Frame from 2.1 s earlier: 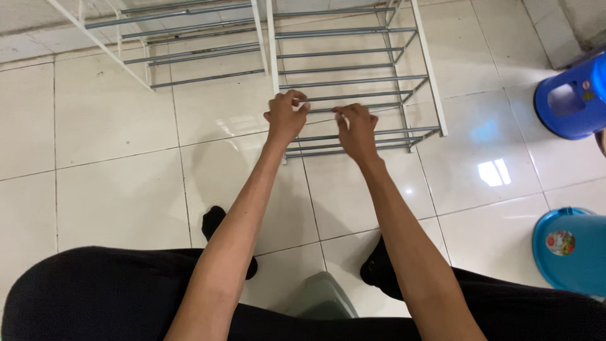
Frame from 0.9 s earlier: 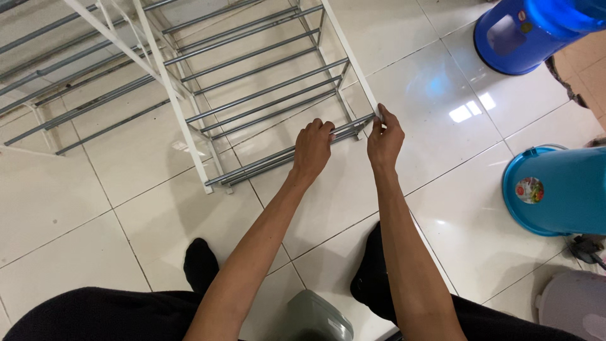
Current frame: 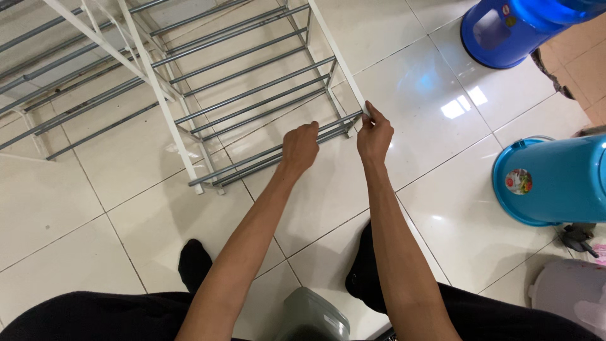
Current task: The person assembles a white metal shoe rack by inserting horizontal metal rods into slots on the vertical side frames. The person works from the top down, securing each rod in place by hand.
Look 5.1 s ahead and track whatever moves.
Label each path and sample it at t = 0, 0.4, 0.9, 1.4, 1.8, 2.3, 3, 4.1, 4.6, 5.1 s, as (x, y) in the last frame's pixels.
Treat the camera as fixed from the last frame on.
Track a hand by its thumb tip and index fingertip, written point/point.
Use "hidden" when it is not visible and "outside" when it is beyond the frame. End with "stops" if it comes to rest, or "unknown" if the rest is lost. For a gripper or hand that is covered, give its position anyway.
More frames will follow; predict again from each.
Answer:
gray metal rod: (276, 148) (245, 146) (206, 136) (224, 123) (249, 119) (271, 125) (264, 131) (259, 122) stops
left hand: (309, 138)/(312, 136) (295, 135)/(295, 135) (266, 136)/(267, 134) (241, 124)/(244, 121) (237, 131)/(248, 115) (250, 141)/(260, 125) (246, 159)/(237, 132) (297, 152)/(300, 143) (315, 146)/(316, 143) (310, 148)/(316, 145)
right hand: (366, 118)/(368, 103) (364, 120)/(361, 94) (293, 135)/(293, 131) (284, 132)/(279, 124) (300, 120)/(292, 112) (306, 122)/(300, 116) (295, 126)/(288, 122) (336, 137)/(337, 131) (353, 129)/(356, 123) (352, 129)/(350, 129)

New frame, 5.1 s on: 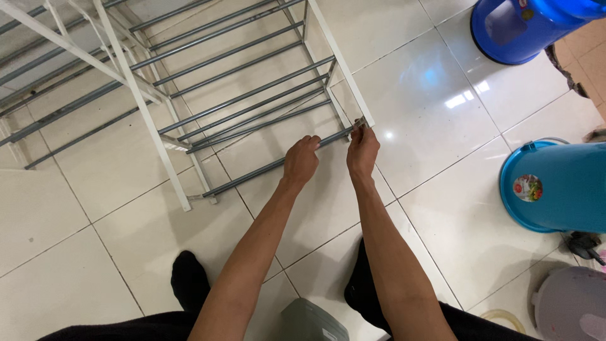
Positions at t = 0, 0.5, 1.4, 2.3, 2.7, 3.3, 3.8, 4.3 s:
white metal shoe rack: (227, 51) (228, 52) (226, 52) (223, 57) (224, 59) (217, 53) (217, 53) (239, 46)
gray metal rod: (280, 162) (278, 163) (279, 166) (274, 167) (274, 166) (266, 169) (249, 175) (273, 170)
left hand: (312, 148)/(318, 144) (311, 147)/(311, 151) (312, 150)/(310, 153) (306, 152)/(310, 151) (308, 147)/(307, 150) (281, 159)/(281, 143) (186, 169)/(166, 136) (198, 165)/(171, 132)
right hand: (358, 127)/(356, 126) (360, 130)/(356, 127) (365, 125)/(355, 123) (361, 128)/(352, 125) (365, 132)/(354, 132) (343, 146)/(349, 139) (244, 172)/(245, 167) (262, 168)/(262, 166)

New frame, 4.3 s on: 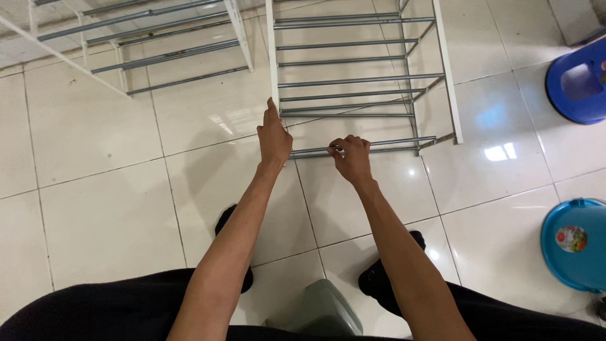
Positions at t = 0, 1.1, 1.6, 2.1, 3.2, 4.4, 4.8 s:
white metal shoe rack: (348, 43) (392, 59) (391, 48) (394, 47) stops
gray metal rod: (359, 145) (383, 145) (384, 147) (387, 146) (381, 131) (380, 121) (379, 115)
left hand: (279, 133)/(268, 99) (294, 138)/(304, 126) (296, 138)/(302, 132) (293, 140)/(301, 132) (321, 127)/(319, 125) (329, 127)/(335, 113) (326, 127)/(332, 113)
right hand: (330, 150)/(330, 149) (319, 146)/(321, 136) (314, 141)/(309, 137) (321, 140)/(309, 135) (335, 127)/(331, 110) (367, 127)/(366, 119) (366, 121)/(364, 114)

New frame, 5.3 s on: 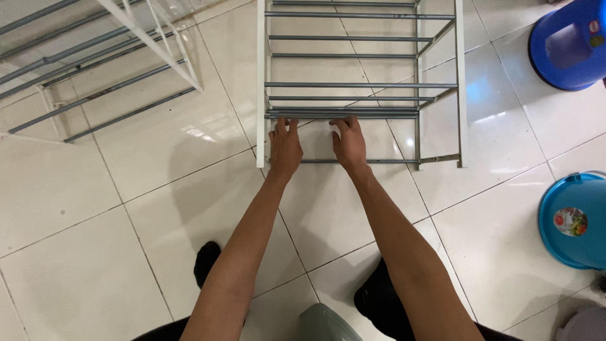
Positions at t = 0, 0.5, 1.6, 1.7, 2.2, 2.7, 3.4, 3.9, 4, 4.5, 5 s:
left hand: (292, 141)/(296, 121) (286, 168)/(291, 161) (264, 167)/(268, 156) (261, 167)/(268, 157) (260, 166)/(264, 161) (261, 167)/(264, 161) (319, 162)/(320, 157) (357, 158)/(363, 149) (361, 157)/(367, 148) (363, 155)/(367, 153) (354, 156)/(363, 154)
right hand: (334, 135)/(331, 124) (322, 161)/(318, 149) (277, 166)/(274, 160) (278, 165)/(273, 160) (279, 166)/(272, 162) (280, 162)/(276, 158) (351, 155)/(350, 144) (401, 160)/(406, 158) (407, 162)/(417, 162) stops

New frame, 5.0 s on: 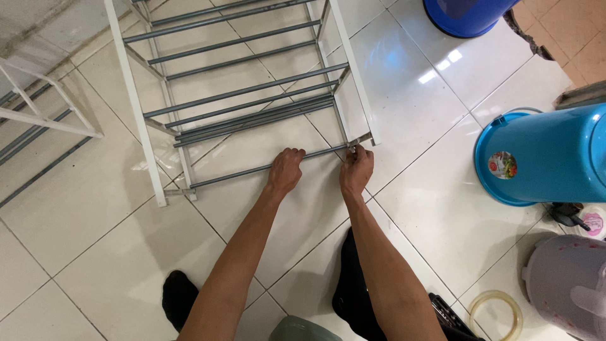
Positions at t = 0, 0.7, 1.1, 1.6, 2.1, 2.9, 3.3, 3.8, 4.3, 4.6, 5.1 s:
gray metal rod: (269, 167) (260, 163) (272, 158) (283, 151) (310, 150) (300, 167) (284, 168) (287, 171) (289, 179) (290, 178) (290, 167)
left hand: (291, 161)/(301, 156) (293, 159)/(293, 159) (297, 156)/(301, 152) (271, 152)/(273, 149) (259, 152)/(259, 153) (213, 211)/(211, 212) (196, 200)/(188, 185) (193, 195)/(195, 187) stops
right hand: (350, 152)/(353, 146) (356, 152)/(361, 141) (327, 164)/(340, 146) (328, 153)/(328, 144) (310, 154)/(308, 144) (270, 173)/(263, 170) (255, 178)/(248, 174) (241, 180)/(233, 177) (245, 183)/(235, 180) (245, 185)/(236, 183) (249, 180)/(235, 180)

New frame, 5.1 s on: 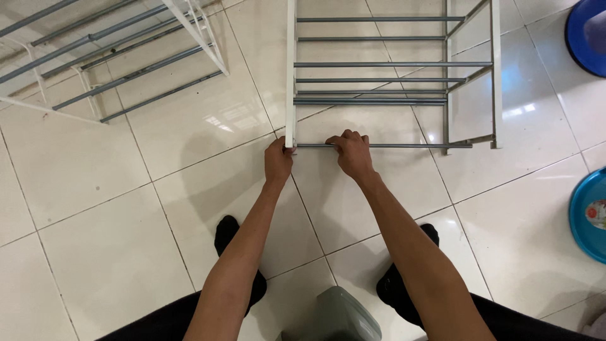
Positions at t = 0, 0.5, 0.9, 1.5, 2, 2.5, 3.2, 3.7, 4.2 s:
gray metal rod: (383, 146) (378, 147) (376, 147) (377, 147) (366, 145) (373, 141) (366, 145) stops
left hand: (291, 149)/(293, 141) (289, 149)/(293, 140) (290, 149)/(292, 144) (290, 153)/(290, 136) (311, 160)/(313, 153) (385, 143)/(389, 136) (408, 150)/(417, 143) (410, 146)/(419, 141) (408, 145)/(419, 142)
right hand: (341, 147)/(329, 144) (339, 145)/(329, 144) (335, 144)/(325, 144) (336, 149)/(324, 148) (354, 148)/(346, 138) (410, 155)/(417, 139) (434, 157)/(449, 145) (441, 152)/(445, 146) (441, 150)/(448, 144)

